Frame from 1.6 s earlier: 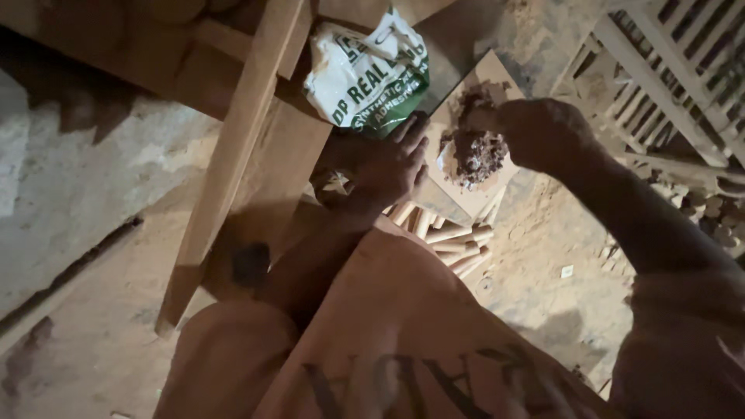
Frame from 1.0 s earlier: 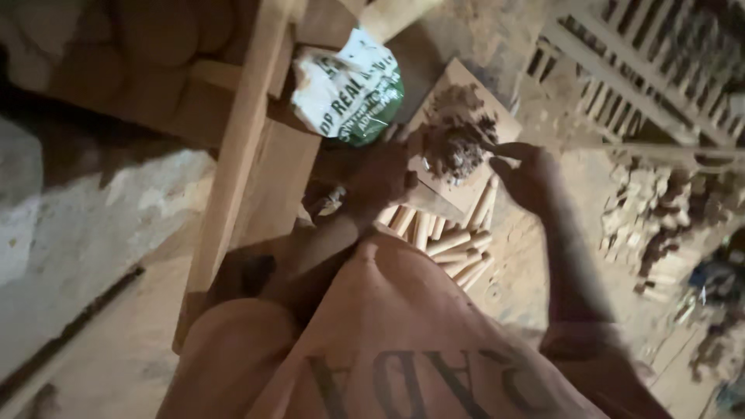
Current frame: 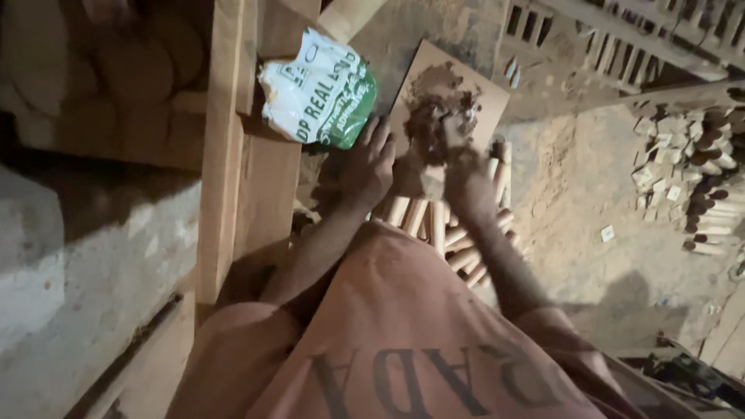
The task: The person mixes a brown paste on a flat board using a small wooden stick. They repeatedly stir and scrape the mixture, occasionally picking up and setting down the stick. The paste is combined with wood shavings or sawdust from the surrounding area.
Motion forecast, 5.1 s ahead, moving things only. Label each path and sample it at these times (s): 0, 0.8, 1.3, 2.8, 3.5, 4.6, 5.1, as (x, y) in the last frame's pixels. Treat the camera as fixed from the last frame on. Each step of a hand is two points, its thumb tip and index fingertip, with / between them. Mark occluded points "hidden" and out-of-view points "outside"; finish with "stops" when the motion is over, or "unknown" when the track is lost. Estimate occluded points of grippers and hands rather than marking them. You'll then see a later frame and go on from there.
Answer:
small flat wooden stick: (454, 134) (427, 98) (441, 71) (474, 158) (480, 157) (457, 157) (475, 193)
left hand: (392, 151)/(392, 131) (404, 164)/(392, 135) stops
right hand: (459, 165)/(459, 149) (453, 99)/(439, 97) (486, 68)/(445, 69) (477, 191)/(479, 173) (483, 183)/(477, 174) (457, 173)/(453, 157) (475, 209)/(479, 216)

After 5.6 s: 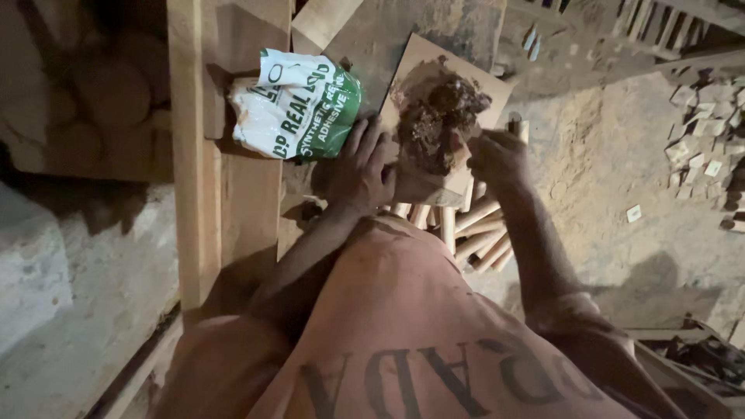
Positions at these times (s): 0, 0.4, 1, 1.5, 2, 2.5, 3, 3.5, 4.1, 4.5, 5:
small flat wooden stick: (463, 137) (442, 148) (475, 172) (444, 185) (453, 161) (448, 111) (437, 114) (434, 134) (485, 162) (459, 165) (461, 170)
lump of brown sawdust paste: (440, 120) (429, 118) (434, 130) (425, 130) (436, 117) (428, 108) (430, 106) (442, 108) (441, 118) (442, 118) (452, 121)
left hand: (390, 172)/(383, 136) (377, 161)/(383, 142) (390, 164)/(381, 136) (384, 169)/(381, 133) (386, 166)/(381, 147) (388, 165)/(386, 136) (379, 161)/(386, 130) (385, 155)/(385, 125) (394, 169)/(384, 130) stops
right hand: (466, 154)/(469, 148) (461, 166)/(445, 153) (496, 187)/(493, 178) (449, 192)/(443, 192) (460, 164)/(452, 161) (458, 142)/(453, 124) (446, 154)/(437, 136) (449, 154)/(443, 151) (493, 178)/(493, 171) (459, 185)/(457, 181) (465, 196)/(461, 195)

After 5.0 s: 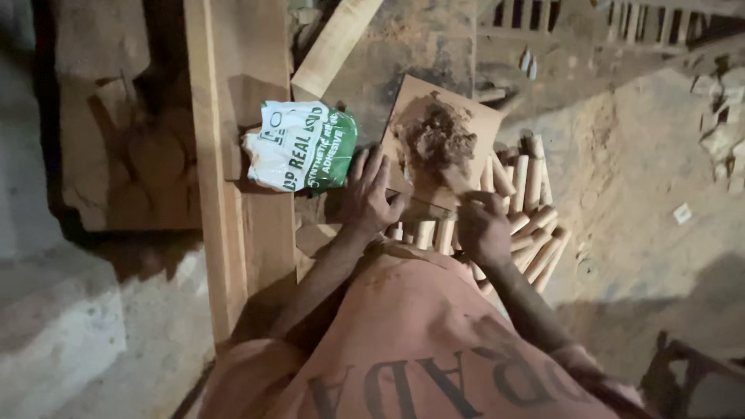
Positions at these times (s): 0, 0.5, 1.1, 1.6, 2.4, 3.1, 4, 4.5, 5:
small flat wooden stick: (456, 182) (468, 177) (443, 124) (428, 147) (485, 168) (465, 162) (480, 163) (450, 158) (480, 188)
lump of brown sawdust paste: (440, 139) (437, 135) (426, 130) (437, 127) (433, 140) (432, 139) (441, 140) (427, 142) (436, 147)
left hand: (398, 192)/(385, 156) (402, 192)/(387, 155) (404, 187)/(385, 153) (383, 178)/(384, 152) (407, 197)/(386, 159) (397, 188)/(389, 159) (407, 188)/(388, 155) (385, 180)/(387, 160) (405, 195)/(386, 160)
right hand: (464, 205)/(460, 205) (471, 196)/(469, 197) (454, 159)/(449, 160) (443, 178)/(442, 177) (498, 195)/(497, 193) (469, 173)/(464, 163) (499, 161)/(487, 163) (455, 164)/(452, 156) (486, 209)/(479, 199)

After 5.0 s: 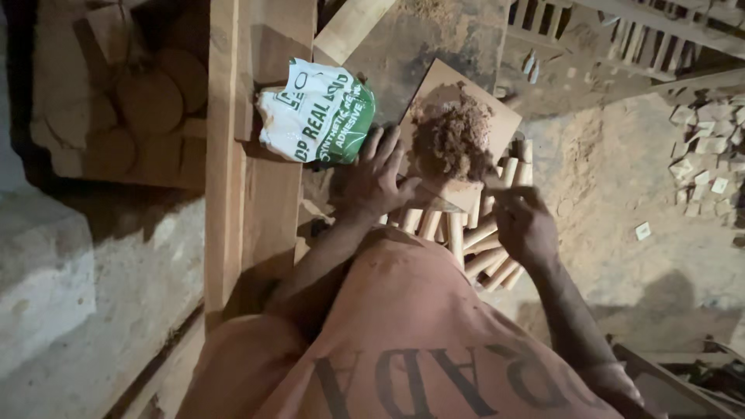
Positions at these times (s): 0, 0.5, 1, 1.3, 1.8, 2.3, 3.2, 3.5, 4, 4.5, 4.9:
small flat wooden stick: (492, 183) (460, 155) (461, 189) (440, 168) (499, 176) (460, 175) (491, 185) (479, 143) (467, 174) (481, 158) (451, 131)
lump of brown sawdust paste: (454, 135) (456, 122) (456, 138) (455, 134) (459, 141) (452, 131) (457, 135) (452, 125) (457, 127) (455, 125) (449, 114)
left hand: (414, 180)/(400, 142) (394, 167)/(399, 145) (414, 183)/(394, 145) (420, 188)/(397, 148) (412, 181)/(397, 143) (417, 179)/(396, 142) (415, 181)/(399, 140) (396, 176)/(398, 140) (416, 180)/(397, 143) (391, 163)/(400, 145) (413, 180)/(404, 157)
right hand: (496, 205)/(491, 194) (456, 156)/(458, 145) (466, 206)/(463, 197) (442, 178)/(433, 168) (504, 177)/(496, 187) (468, 193)/(460, 180) (505, 201)/(497, 193) (488, 153)/(477, 144) (467, 196)/(463, 187) (490, 178)/(489, 163) (461, 149)/(452, 142)

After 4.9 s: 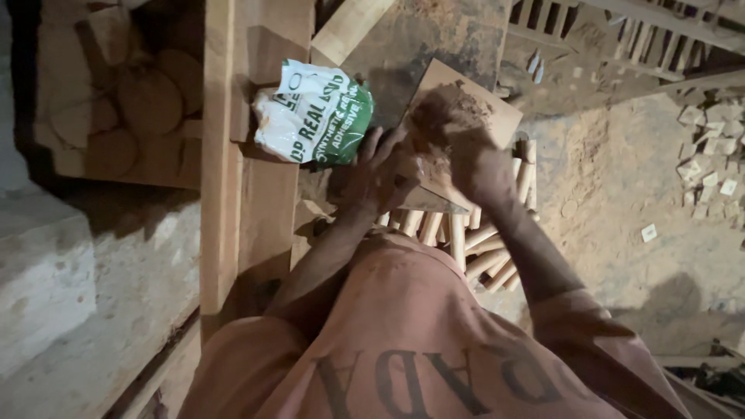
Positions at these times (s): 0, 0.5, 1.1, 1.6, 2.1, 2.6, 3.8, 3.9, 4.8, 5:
small flat wooden stick: (449, 133) (454, 137) (465, 145) (493, 191) (484, 125) (488, 158) (497, 157) (503, 167) (494, 152) (477, 160)
lump of brown sawdust paste: (448, 116) (453, 116) (459, 114) (467, 121) (460, 103) (452, 128) (455, 132) (453, 118) (451, 115) (449, 108)
flat square mixing board: (454, 133) (454, 133) (454, 126) (459, 131) (460, 127) (457, 127) (457, 143) (460, 127) (458, 123) (459, 118)
left hand: (412, 182)/(403, 158) (394, 167)/(405, 140) (394, 164)/(405, 149) (409, 175)/(405, 151) (400, 179)/(407, 142) (412, 169)/(408, 137) (399, 170)/(408, 147) (408, 181)/(404, 149) (413, 173)/(408, 140) (411, 169)/(407, 136)
right hand: (460, 151)/(451, 144) (455, 161)/(451, 159) (458, 164)/(454, 157) (487, 219)/(488, 208) (490, 144)/(482, 132) (496, 175)/(482, 159) (504, 173)/(504, 161) (506, 205)/(506, 197) (503, 176)/(494, 169) (487, 191)/(477, 178)

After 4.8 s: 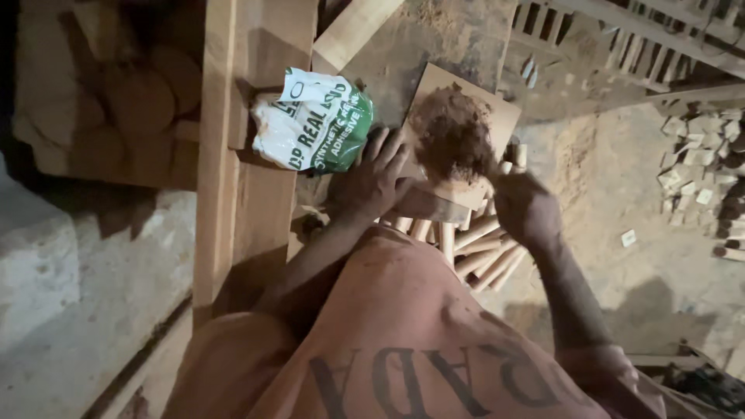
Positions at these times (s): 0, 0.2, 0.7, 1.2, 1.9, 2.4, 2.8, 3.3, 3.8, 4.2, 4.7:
small flat wooden stick: (492, 171) (476, 181) (472, 187) (471, 159) (476, 181) (507, 184) (448, 175) (435, 194) stops
small dark metal scraper: hidden hidden hidden hidden hidden hidden hidden (238, 352) (238, 351) (362, 289) (519, 260)
lump of brown sawdust paste: (452, 133) (450, 129) (454, 140) (454, 132) (455, 140) (461, 145) (453, 130) stops
left hand: (410, 183)/(405, 150) (408, 179)/(405, 147) (412, 186)/(405, 155) (411, 187)/(403, 150) (412, 186)/(406, 156) (410, 185)/(405, 153) (400, 186)/(392, 163) (121, 342)/(108, 325) (185, 387)/(165, 374) (337, 342)/(333, 319) (436, 255)/(448, 221)
right hand: (499, 190)/(490, 184) (482, 204)/(473, 192) (478, 208)/(469, 191) (478, 157)/(478, 150) (483, 191)/(474, 199) (513, 209)/(511, 203) (450, 190)/(453, 177) (383, 250)/(392, 235) (265, 338)/(264, 327) (405, 284)/(408, 286) (493, 261)/(498, 256)

